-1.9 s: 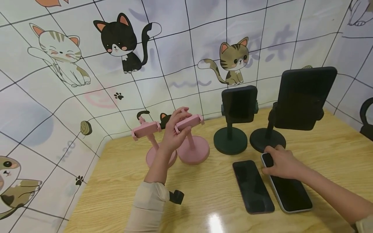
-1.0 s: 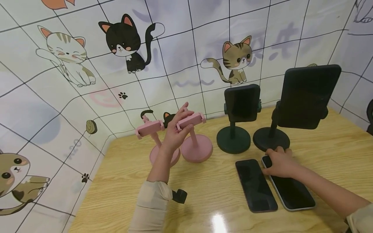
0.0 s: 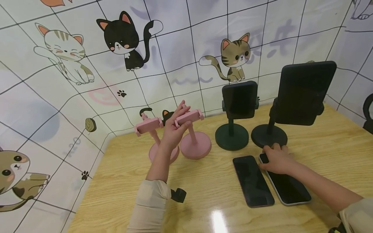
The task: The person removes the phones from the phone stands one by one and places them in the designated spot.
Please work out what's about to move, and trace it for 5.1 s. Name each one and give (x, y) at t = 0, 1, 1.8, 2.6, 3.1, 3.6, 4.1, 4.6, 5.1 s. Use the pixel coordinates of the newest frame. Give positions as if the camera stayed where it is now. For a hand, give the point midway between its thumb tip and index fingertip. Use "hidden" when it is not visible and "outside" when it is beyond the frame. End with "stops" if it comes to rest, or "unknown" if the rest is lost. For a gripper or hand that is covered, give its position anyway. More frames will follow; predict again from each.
dark green phone stand: (231, 127) (231, 127) (231, 127) (232, 127) (232, 127) (232, 128) (234, 131) (226, 145) (214, 159)
phone in dark case: (240, 100) (240, 100) (240, 100) (239, 100) (239, 101) (237, 103) (241, 103) (233, 115) (220, 135)
left hand: (192, 114) (187, 119) (228, 118) (232, 103) (232, 104) (231, 105) (232, 107) (223, 121) (211, 140)
right hand: (264, 160) (259, 152) (259, 111) (257, 100) (257, 102) (255, 104) (257, 106) (250, 120) (237, 139)

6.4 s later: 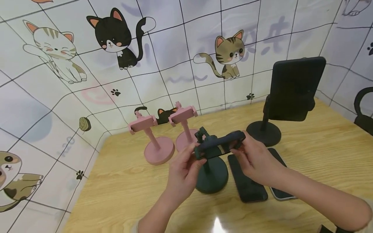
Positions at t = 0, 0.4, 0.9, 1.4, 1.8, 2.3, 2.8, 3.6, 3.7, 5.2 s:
phone in dark case: (220, 145) (220, 145) (220, 147) (220, 146) (221, 146) (221, 146) (216, 148) (215, 140) (214, 139) (210, 136)
right hand: (233, 149) (232, 149) (231, 149) (232, 149) (232, 148) (232, 145) (200, 145) (202, 136) stops

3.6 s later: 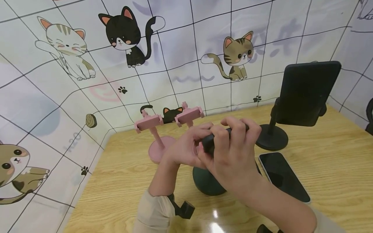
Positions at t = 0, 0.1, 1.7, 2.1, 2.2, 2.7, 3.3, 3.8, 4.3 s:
phone in dark case: (224, 139) (224, 139) (219, 136) (216, 142) (217, 143) (218, 145) (221, 148) (227, 155) (257, 162)
left hand: (218, 156) (217, 156) (218, 155) (219, 160) (218, 160) (222, 151) (225, 145) (226, 145) (227, 138)
right hand: (211, 135) (211, 135) (209, 136) (209, 138) (209, 138) (209, 140) (210, 145) (215, 151) (241, 156)

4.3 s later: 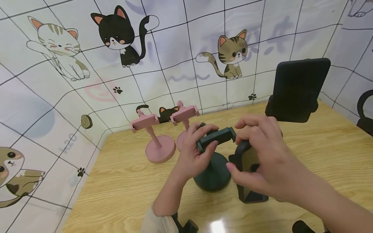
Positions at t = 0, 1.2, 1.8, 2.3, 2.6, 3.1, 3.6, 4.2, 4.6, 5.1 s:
dark green phone stand: (211, 159) (237, 120) (231, 121) (230, 122) (228, 121) (226, 121) (225, 121) (224, 117) stops
phone in dark case: (249, 159) (326, 184) (319, 179) (314, 177) stops
black phone stand: (269, 113) (269, 113) (269, 113) (269, 113) (269, 113) (269, 113) (269, 113) (269, 113) (269, 113) (276, 125)
left hand: (221, 136) (245, 98) (242, 99) (242, 98) (240, 98) (239, 98) (239, 96) (228, 97) (244, 116) (278, 103)
right hand: (234, 154) (302, 157) (295, 154) (290, 154) stops

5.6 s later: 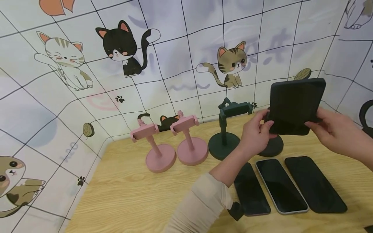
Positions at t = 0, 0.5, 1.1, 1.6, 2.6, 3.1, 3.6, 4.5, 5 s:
black phone stand: (272, 138) (274, 139) (258, 157) (227, 174) (209, 183) (207, 184) (204, 184) (205, 181) (205, 181)
large black phone: (294, 107) (295, 105) (288, 112) (247, 131) (225, 149) (224, 149) (222, 148) (216, 144) (215, 144)
left hand: (277, 117) (278, 117) (265, 129) (234, 147) (215, 164) (212, 163) (218, 159) (223, 165) (223, 165)
right hand: (308, 121) (310, 117) (300, 129) (260, 146) (238, 160) (242, 147) unknown

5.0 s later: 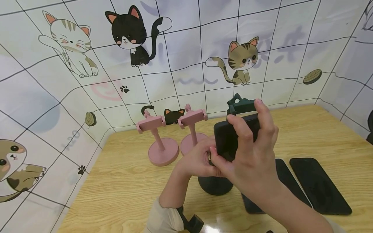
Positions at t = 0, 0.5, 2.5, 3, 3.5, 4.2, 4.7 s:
black phone stand: (216, 177) (215, 177) (223, 168) (226, 167) (233, 160) (270, 141) (279, 134)
large black phone: (235, 139) (237, 138) hidden hidden hidden (354, 186) (362, 193)
left hand: (234, 162) (235, 164) (242, 152) (242, 151) (250, 142) (288, 129) (300, 128)
right hand: (226, 134) (230, 141) unknown

